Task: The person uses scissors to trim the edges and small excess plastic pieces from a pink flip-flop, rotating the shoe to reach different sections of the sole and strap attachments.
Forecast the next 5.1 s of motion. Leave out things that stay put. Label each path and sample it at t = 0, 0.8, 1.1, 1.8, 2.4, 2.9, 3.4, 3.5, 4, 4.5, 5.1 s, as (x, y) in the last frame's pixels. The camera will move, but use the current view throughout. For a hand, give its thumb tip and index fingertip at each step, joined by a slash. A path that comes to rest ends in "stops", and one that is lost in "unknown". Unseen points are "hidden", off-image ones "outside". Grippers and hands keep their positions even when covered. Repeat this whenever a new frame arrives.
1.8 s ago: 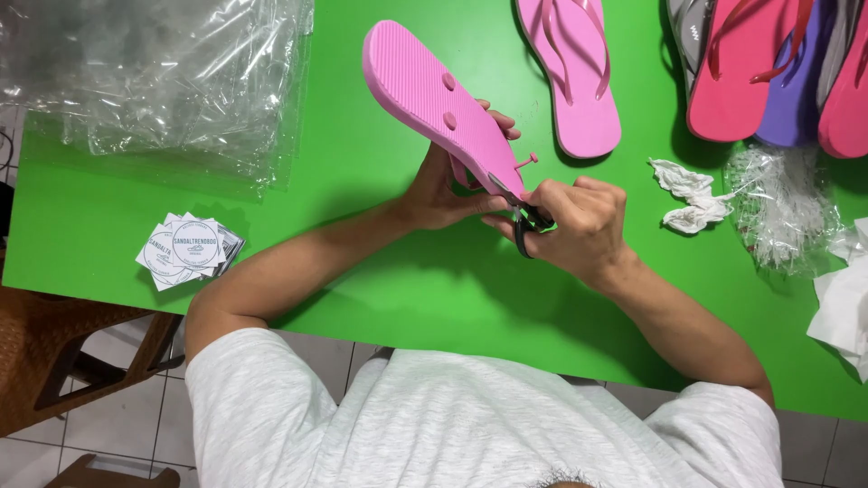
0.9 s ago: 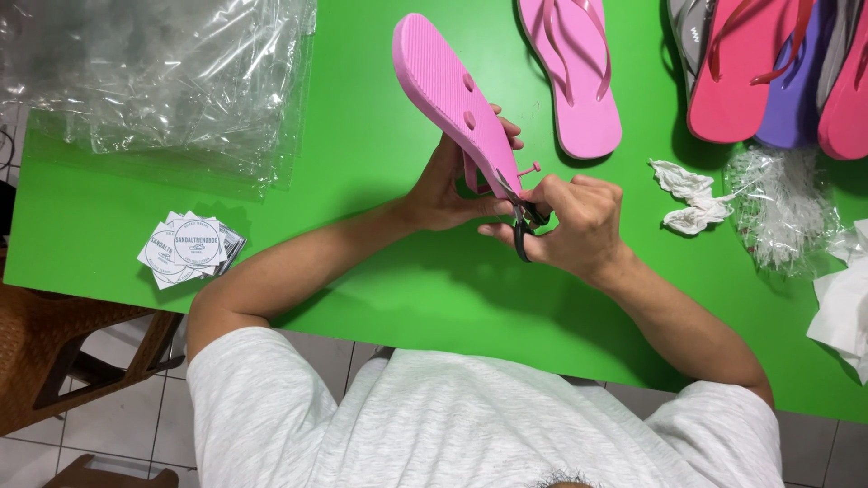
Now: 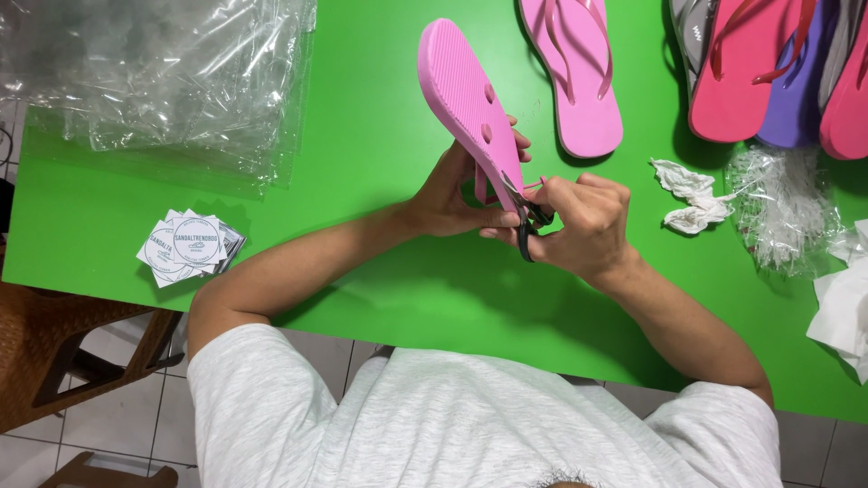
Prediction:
light pink flip-flop: (475, 117) (471, 112) (476, 112) (488, 172) (486, 178) (486, 180) (481, 178) (484, 181) (490, 190) (491, 194) (490, 200)
black-handled scissors: (522, 210) (525, 206) (531, 211) (546, 237) (532, 236) (535, 236) (529, 240) stops
left hand: (520, 224)/(511, 126) (514, 200)/(510, 120) (500, 160)/(484, 64) (489, 171)/(491, 137) (491, 184)/(482, 155) (491, 186)/(485, 155) (493, 189)/(486, 159) (494, 195)/(489, 163) (496, 204)/(499, 176) stops
right hand: (491, 219)/(534, 204) (506, 210)/(537, 193) (523, 207)/(547, 201) (514, 270)/(548, 221) (499, 271)/(538, 223) (498, 277)/(541, 228) (497, 279)/(534, 239) (496, 285)/(533, 238) (496, 286)/(535, 237) (497, 284)/(539, 231) (499, 287)/(535, 240)

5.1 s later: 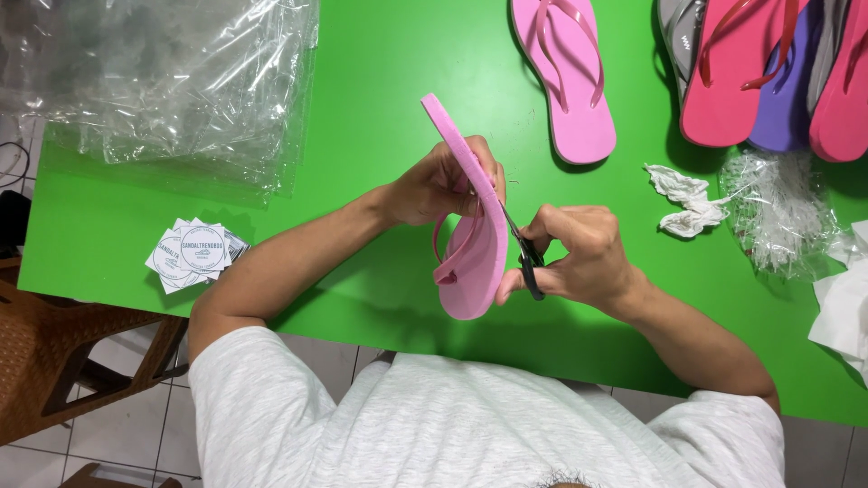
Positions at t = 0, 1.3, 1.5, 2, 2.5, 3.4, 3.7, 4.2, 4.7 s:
light pink flip-flop: (484, 205) (479, 205) (480, 207) (482, 205) (482, 208) (484, 222) stops
left hand: (489, 215)/(496, 185) (483, 190)/(483, 170) (482, 189)/(479, 168) (483, 192)/(482, 168) (483, 194)/(479, 169) (489, 201)/(484, 179) (486, 202)/(484, 180) (491, 209)/(492, 186) (487, 210)/(493, 188)
right hand: (494, 290)/(530, 243) (490, 280)/(529, 232) (484, 286)/(524, 243) (481, 286)/(525, 248) (482, 286)/(527, 244) (498, 255)/(532, 244) (503, 252)/(530, 246) stops

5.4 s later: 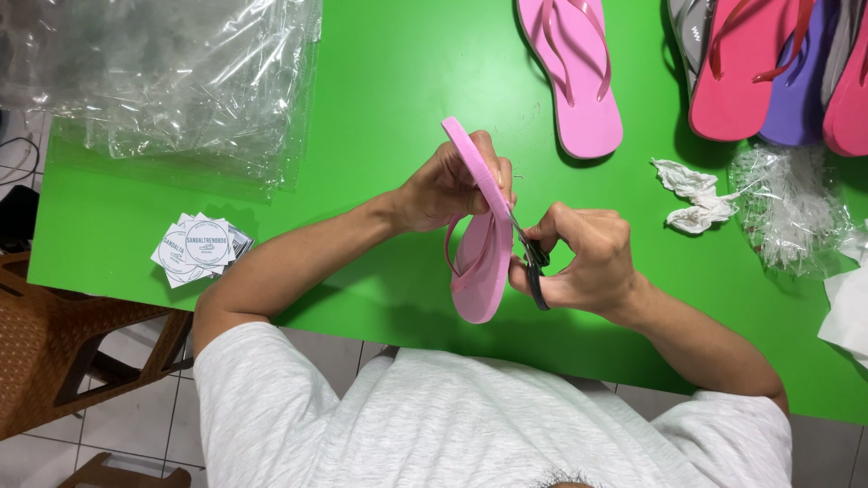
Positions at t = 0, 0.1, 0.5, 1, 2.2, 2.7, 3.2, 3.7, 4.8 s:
light pink flip-flop: (492, 218) (494, 219) (495, 224) (497, 224) (494, 222) (484, 228) (482, 238) (478, 223) (466, 220)
black-handled scissors: (528, 247) (528, 245) (527, 245) (532, 247) (533, 248) (548, 242) (543, 210) (523, 231) (516, 231)
left hand: (490, 210)/(497, 187) (495, 213)/(499, 190) (498, 216)/(505, 195) (503, 217)/(505, 196) (501, 215)/(501, 195) (503, 216)/(515, 195) (495, 235)/(511, 221) (491, 211)/(511, 189) (481, 193)/(477, 148)
right hand: (507, 256)/(532, 243) (508, 253)/(532, 241) (516, 247)/(537, 242) (514, 255)/(538, 242) (516, 256)/(534, 239) (513, 266)/(543, 219) (515, 251)/(542, 181) (504, 241)/(500, 183) (504, 259)/(527, 217)

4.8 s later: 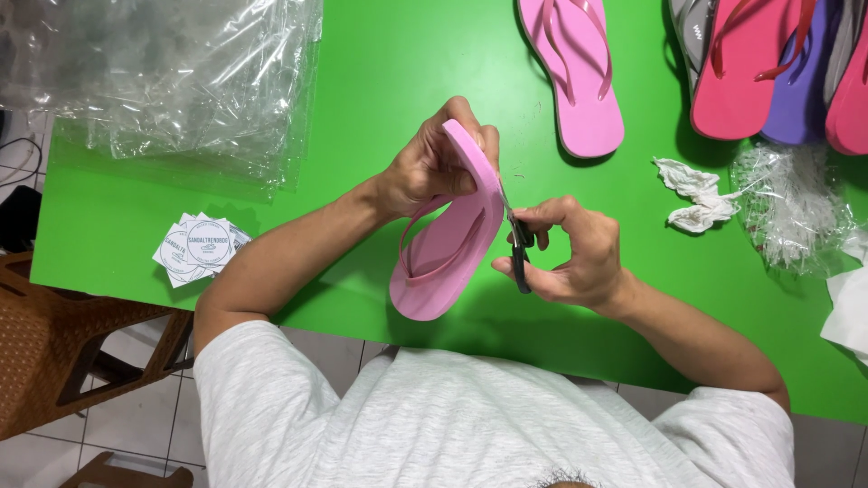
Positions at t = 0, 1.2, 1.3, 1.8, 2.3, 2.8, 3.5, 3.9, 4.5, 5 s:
light pink flip-flop: (465, 220) (467, 220) (466, 220) (467, 221) (466, 219) (465, 220) (460, 218) (454, 216) (445, 213) (439, 210)
black-handled scissors: (515, 230) (516, 233) (516, 233) (519, 236) (524, 237) (526, 237) (530, 238) (536, 242) (542, 243) (547, 240)
left hand: (480, 193)/(476, 148) (480, 198)/(477, 156) (480, 196)/(477, 158) (483, 200)/(481, 164) stops
right hand: (504, 258)/(526, 216) (502, 261)/(524, 225) (501, 259)/(525, 224) (503, 261)/(526, 227) (508, 261)/(531, 228) (509, 257)/(534, 228) (513, 256)/(535, 230) (520, 263)/(538, 231) (524, 265)/(540, 231) (532, 264)/(549, 228)

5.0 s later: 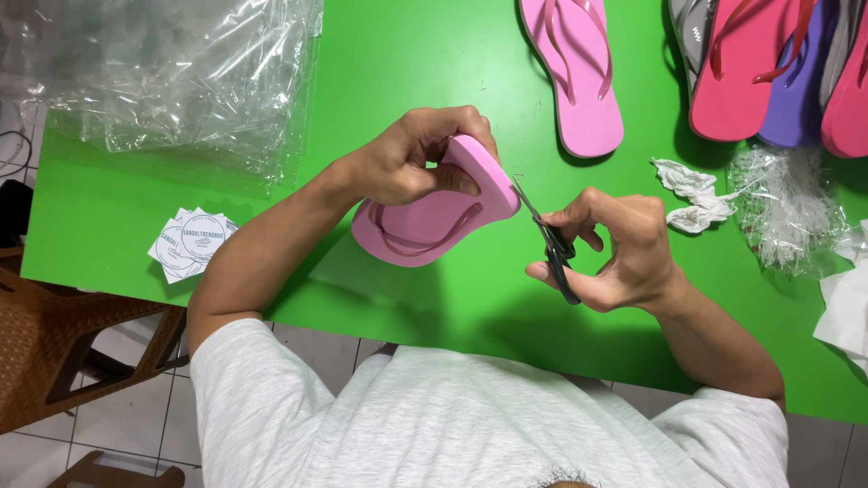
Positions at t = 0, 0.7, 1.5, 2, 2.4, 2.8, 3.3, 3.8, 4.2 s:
left hand: (481, 183)/(489, 161) (478, 179)/(490, 162) (483, 183)/(492, 167) (483, 180)/(494, 167) (483, 182)/(494, 169) (486, 185)/(497, 172) (484, 187)/(497, 175) (483, 186)/(496, 171) (484, 190)/(497, 178)
right hand: (534, 262)/(551, 225) (538, 250)/(554, 220) (539, 247)/(555, 224) (537, 251)/(555, 224) (538, 250)/(556, 221) (536, 251)/(555, 219) (535, 253)/(555, 219) (536, 244)/(557, 228) (537, 251)/(556, 223)

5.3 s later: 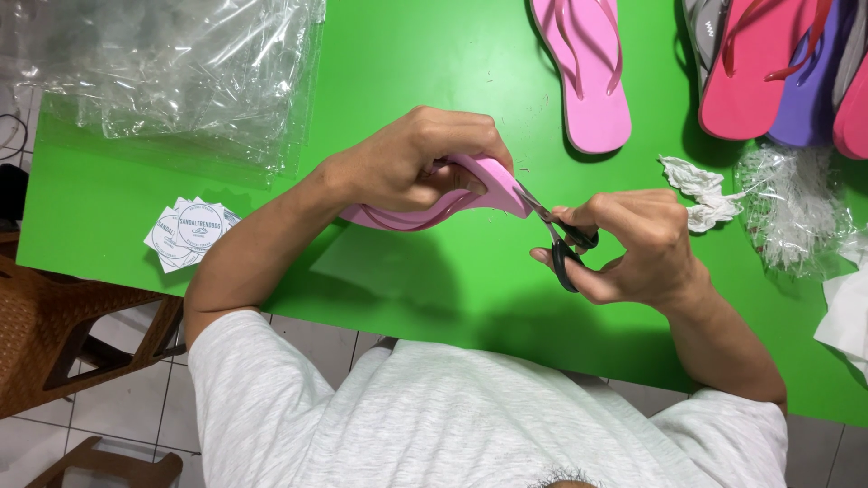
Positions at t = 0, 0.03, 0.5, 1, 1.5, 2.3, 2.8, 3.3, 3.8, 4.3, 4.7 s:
light pink flip-flop: (435, 202) (435, 202) (434, 202) (428, 189) (431, 136) (477, 136) (480, 97) (421, 48) (413, 50) stops
light pink flip-flop: (585, 57) (585, 57) (585, 57) (585, 57) (585, 57) (585, 57) (585, 57) (582, 45) (585, 52) (563, 63) (577, 58)
black-handled scissors: (555, 226) (555, 226) (557, 223) (588, 193) (658, 111) (606, 177) (665, 91) (599, 97) (638, 114) (600, 124) (612, 115)
left hand: (492, 182)/(509, 173) (492, 182)/(509, 173) (492, 183)/(502, 173) (486, 158)/(499, 105) (456, 59)/(449, 12) (396, 50)/(436, 46) (384, 100)/(386, 58) (384, 114)/(368, 58) (458, 116)/(479, 90) (527, 109)/(522, 76) (524, 98)/(537, 87)
right hand: (545, 238)/(565, 225) (545, 239)/(565, 225) (545, 245)/(564, 216) (558, 208)/(597, 175) (623, 125)/(667, 102) (569, 210)/(595, 171) (624, 103)/(666, 88) (567, 127)/(622, 85) (593, 105)/(643, 93) (556, 139)/(582, 114) (567, 133)/(591, 103)

